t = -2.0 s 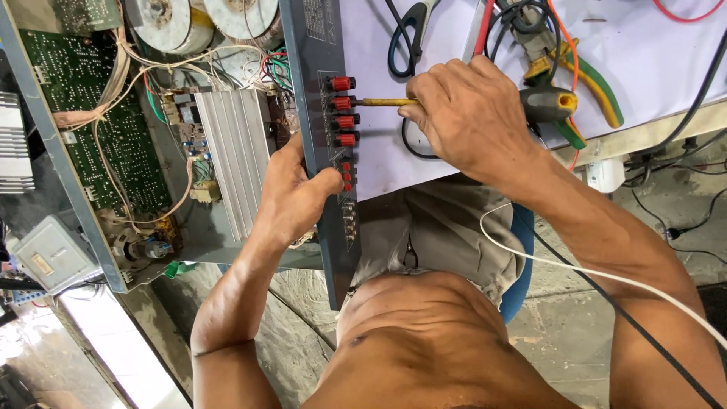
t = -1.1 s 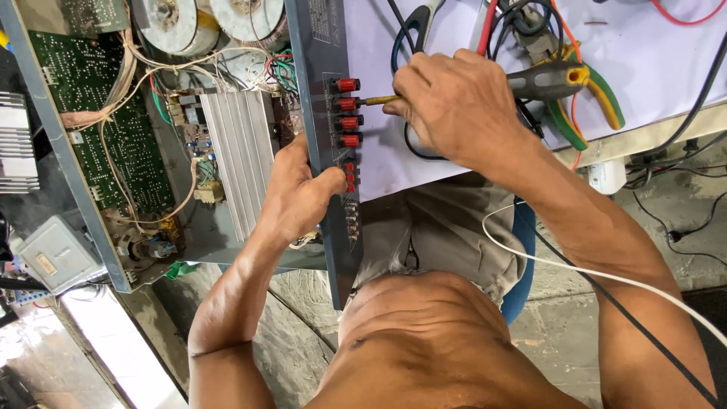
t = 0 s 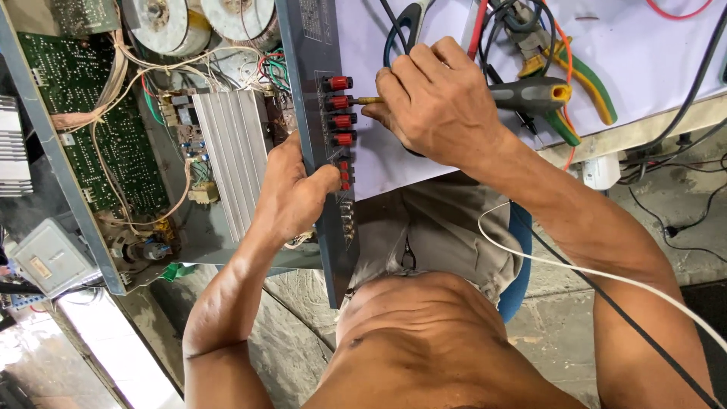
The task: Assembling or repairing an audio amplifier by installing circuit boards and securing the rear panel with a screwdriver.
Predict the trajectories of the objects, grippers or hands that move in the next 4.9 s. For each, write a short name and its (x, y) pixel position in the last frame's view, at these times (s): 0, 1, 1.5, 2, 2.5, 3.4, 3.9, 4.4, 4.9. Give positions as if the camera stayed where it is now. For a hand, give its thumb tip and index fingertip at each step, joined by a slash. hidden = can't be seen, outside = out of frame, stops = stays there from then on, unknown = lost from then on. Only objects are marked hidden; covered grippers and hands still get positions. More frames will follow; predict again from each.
yellow-shaft screwdriver with black handle: (463, 98) (457, 104) (455, 112) (455, 114) (453, 116) (466, 81) (469, 77) (468, 84) (470, 78)
left hand: (332, 176)/(327, 164) (331, 160)/(336, 142) (330, 156)/(328, 157) (329, 153)/(329, 155) (327, 152)/(330, 154) (331, 158)/(331, 156) (330, 161)/(324, 160) (332, 160)/(326, 160) (332, 161)/(320, 162)
right hand: (351, 101)/(399, 87) (460, 96)/(430, 83) (440, 108)/(413, 88) (439, 112)/(416, 94) (430, 115)/(418, 94) (408, 78)/(436, 83) (399, 76)/(435, 89) (378, 87)/(423, 94) (371, 88)/(420, 98)

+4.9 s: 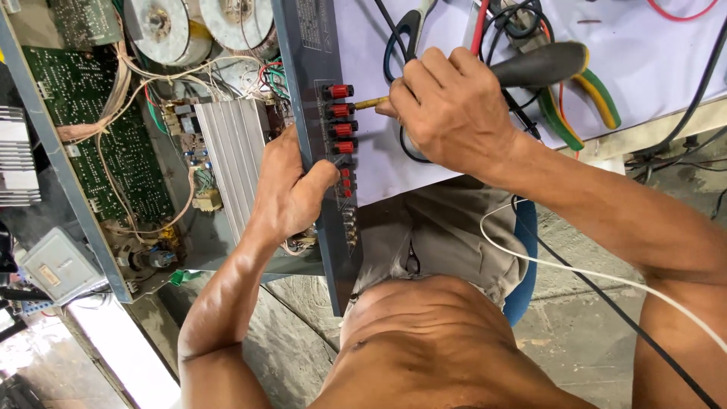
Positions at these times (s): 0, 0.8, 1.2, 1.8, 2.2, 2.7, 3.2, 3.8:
yellow-shaft screwdriver with black handle: (468, 83) (465, 106) (475, 92) (502, 66) (408, 147) (424, 162) (464, 108) (464, 107)
small metal screw: hidden hidden hidden hidden (302, 127) (336, 99) (363, 77) (350, 94)
left hand: (331, 168)/(319, 169) (330, 168)/(333, 158) (325, 153)/(335, 144) (286, 143)/(294, 102) (268, 126)/(286, 85) (300, 136)/(306, 93) (296, 139)/(239, 75) (322, 166)/(331, 141)
right hand: (368, 95)/(418, 104) (375, 106)/(411, 120) (386, 110)/(427, 109) (491, 98)/(471, 71) (426, 157)/(410, 138) (431, 172)/(413, 143) (486, 117)/(469, 97) (466, 120)/(446, 96)

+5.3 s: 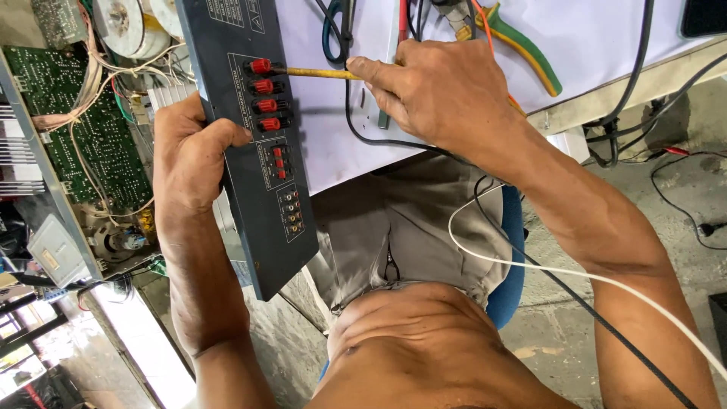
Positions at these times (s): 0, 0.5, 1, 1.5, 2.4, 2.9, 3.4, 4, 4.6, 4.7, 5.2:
yellow-shaft screwdriver with black handle: (381, 77) (380, 71) (380, 69) (382, 69) (385, 74) (393, 69) (376, 94) (354, 115) (357, 114) (362, 112) (402, 114)
small metal screw: hidden hidden hidden hidden hidden (285, 59) hidden hidden (216, 90) (232, 91) (294, 111)
left hand: (241, 135)/(250, 123) (245, 136)/(252, 124) (246, 135)/(249, 130) (248, 138)/(252, 132) (251, 140)/(263, 118) (218, 82)/(125, 30) (254, 84)/(253, 72) (214, 85)/(229, 91) (212, 104)/(230, 48) (169, 99)/(173, 25) (269, 160)/(262, 124)
right hand: (376, 84)/(356, 66) (371, 75)/(353, 59) (371, 70)/(353, 48) (370, 73)/(356, 52) (369, 73)/(400, 77) (390, 72)/(415, 69) (381, 96)/(389, 77) (370, 130)/(366, 106) (370, 129)/(366, 106) (376, 123)/(375, 105) (400, 112)/(401, 107)

